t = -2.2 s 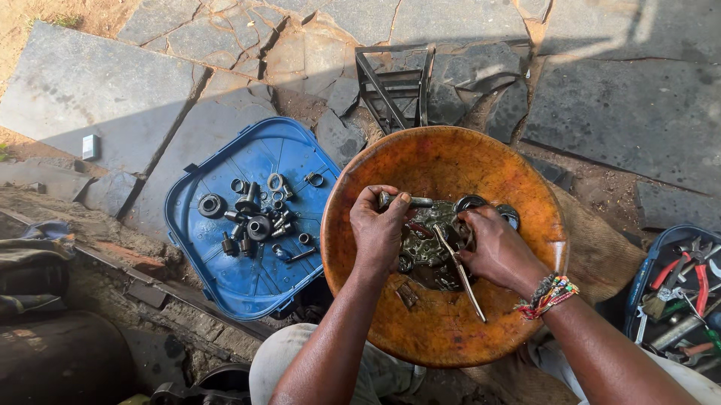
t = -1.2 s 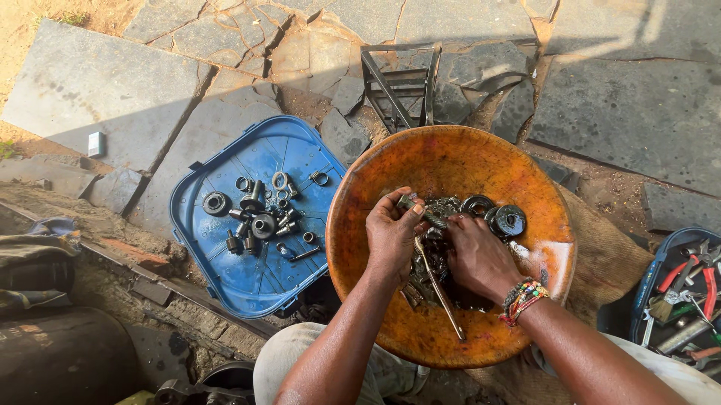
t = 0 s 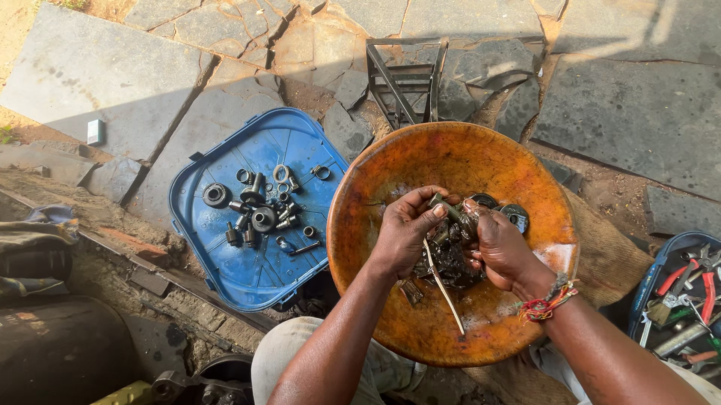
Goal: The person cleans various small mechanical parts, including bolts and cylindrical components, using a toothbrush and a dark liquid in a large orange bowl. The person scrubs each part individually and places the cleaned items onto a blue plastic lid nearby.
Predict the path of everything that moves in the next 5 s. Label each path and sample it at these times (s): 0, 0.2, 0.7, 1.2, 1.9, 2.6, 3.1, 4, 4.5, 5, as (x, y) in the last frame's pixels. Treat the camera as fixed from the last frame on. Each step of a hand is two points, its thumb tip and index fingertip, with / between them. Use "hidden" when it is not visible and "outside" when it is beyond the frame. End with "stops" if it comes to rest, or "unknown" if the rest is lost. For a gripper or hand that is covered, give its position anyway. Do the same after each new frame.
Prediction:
long metal bolt: (447, 208) (446, 208) (449, 208) (439, 202) (446, 206) (448, 227) (464, 236) (425, 197) (427, 206) (420, 199)
cream toothbrush: (442, 287) (442, 287) (442, 287) (442, 287) (442, 287) (442, 287) (442, 287) (439, 282) (468, 243) (485, 220)
dark oily rag: (460, 228) (461, 227) (470, 219) (488, 203) (481, 211) (473, 222) (484, 215) (455, 232) stops
left hand: (441, 207)/(442, 194) (445, 207)/(444, 198) (449, 208)/(452, 202) (426, 191)/(429, 189) (454, 214)/(451, 197) (457, 238)/(458, 225) (466, 249)/(472, 236) (418, 202)/(404, 207) (416, 190)/(428, 184) (428, 205)/(426, 194)
right hand: (473, 202)/(462, 226) (468, 204)/(458, 225) (468, 206)/(463, 222) (492, 196)/(486, 201) (474, 212)/(478, 212) (462, 223)/(465, 212) (470, 220)/(473, 210) (434, 280)/(445, 273) (477, 246)/(477, 256) (488, 234)/(475, 220)

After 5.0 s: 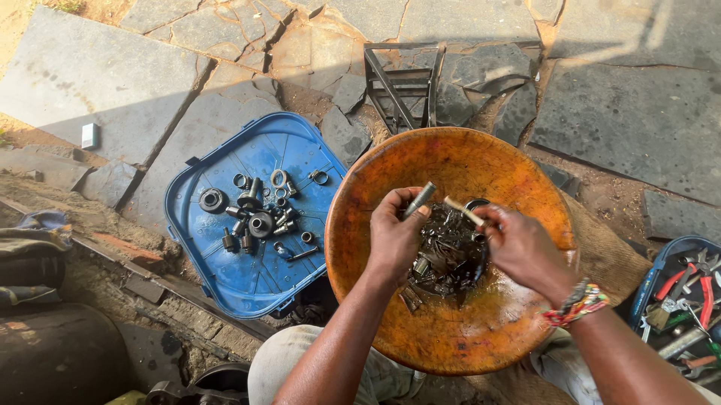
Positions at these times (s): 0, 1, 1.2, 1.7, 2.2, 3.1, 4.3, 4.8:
long metal bolt: (418, 201) (447, 210) (444, 218) (441, 220) (440, 223) (424, 229) (428, 230) (428, 221)
cream toothbrush: (484, 224) (488, 227) (508, 213) (510, 218) (495, 215) (493, 226) (486, 221) (479, 211)
left hand: (426, 207)/(425, 197) (453, 225)/(447, 200) (451, 226)/(448, 205) (448, 223)/(450, 196) (434, 219)/(444, 196) (414, 205)/(432, 199) (424, 212)/(439, 205) (417, 204)/(433, 195)
right hand: (486, 236)/(473, 222) (488, 222)/(479, 213) (505, 218)/(495, 209) (496, 215)/(493, 206) (484, 219)/(478, 208) (478, 228)/(473, 222) (470, 220)/(463, 208) (472, 220)/(465, 210)

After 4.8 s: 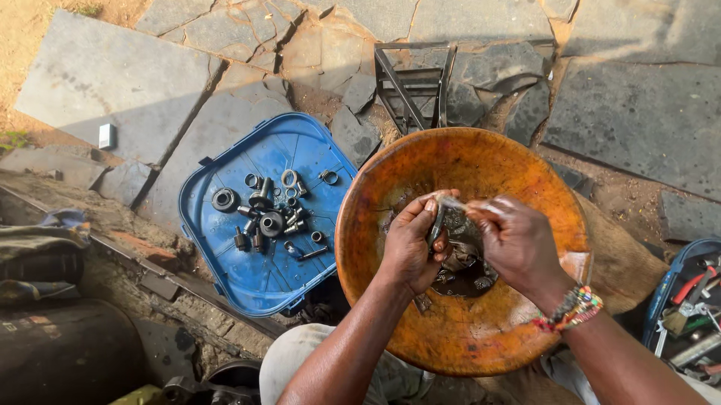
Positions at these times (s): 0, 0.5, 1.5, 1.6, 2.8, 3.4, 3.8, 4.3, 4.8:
cream toothbrush: (484, 214) (491, 222) (500, 228) (482, 217) (493, 224) (492, 229) (492, 225) (486, 224) (482, 240)
right hand: (480, 223)/(474, 213) (483, 224)/(475, 214) (482, 228)/(474, 218) (478, 223)/(471, 211) (487, 225)/(479, 215) (483, 227)/(475, 215) (483, 224)/(475, 212) (487, 232)/(474, 219) (483, 238)/(473, 233)

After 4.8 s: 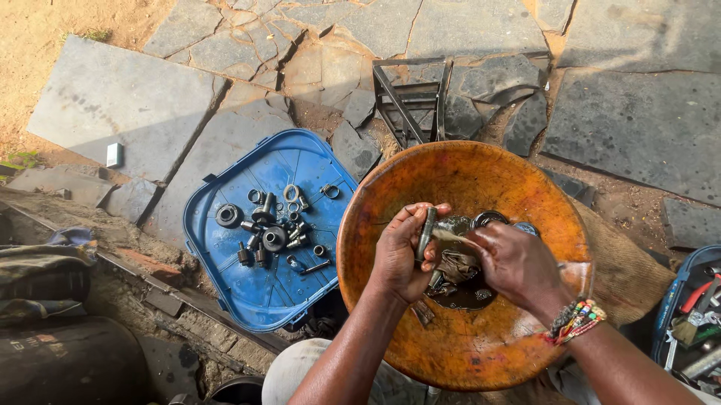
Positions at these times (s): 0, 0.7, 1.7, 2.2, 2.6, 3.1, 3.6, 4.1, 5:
cream toothbrush: (480, 245) (489, 236) (487, 242) (489, 243) (493, 264) (476, 248) (485, 222) (498, 261) (485, 233)
right hand: (480, 243)/(470, 238) (481, 232)/(476, 233) (481, 239)/(472, 234) (482, 239)/(478, 240) (475, 252)/(482, 266) (471, 241)/(460, 234) (480, 232)/(473, 221) (483, 250)/(482, 257) (483, 233)/(469, 219)

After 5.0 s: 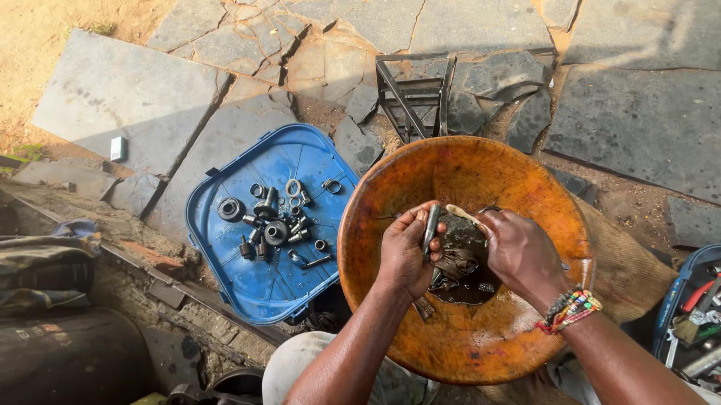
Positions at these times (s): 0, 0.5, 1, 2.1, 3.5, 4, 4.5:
long metal bolt: (430, 230) (429, 230) (424, 231) (463, 267) (275, 281) (286, 289) (286, 289)
cream toothbrush: (489, 230) (482, 220) (493, 237) (522, 224) (503, 217) (510, 225) (534, 225)
left hand: (423, 214)/(435, 206) (421, 215)/(429, 207) (416, 214)/(429, 210) (448, 251)/(445, 210) (276, 280)/(271, 267) (295, 246)/(286, 244) (471, 286)/(463, 263)
right hand: (487, 229)/(473, 215) (479, 230)/(468, 217) (484, 236)/(474, 228) (517, 221)/(514, 211) (497, 221)/(497, 218) (501, 227)/(501, 220) (528, 230)/(526, 216)

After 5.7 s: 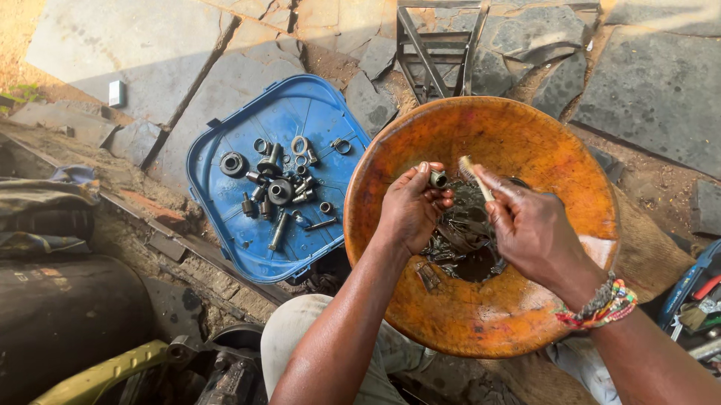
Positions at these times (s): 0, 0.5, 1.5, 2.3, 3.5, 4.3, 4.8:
cream toothbrush: (490, 200) (473, 217) (479, 227) (492, 221) (495, 222) (461, 255) (495, 217)
short metal sleeve: (438, 179) (435, 179) (444, 203) (458, 180) (470, 201) (436, 225) (480, 195)
left hand: (424, 166)/(439, 170) (421, 167)/(429, 173) (394, 169)/(449, 172) (424, 171)/(457, 169) (405, 173)/(451, 178) (392, 170)/(449, 167) (470, 192)/(465, 175)
right hand: (488, 209)/(473, 174) (478, 233)/(451, 204) (476, 228)/(464, 225) (498, 226)/(481, 220) (488, 230)/(478, 230) (469, 246)/(457, 246) (490, 218)/(486, 222)

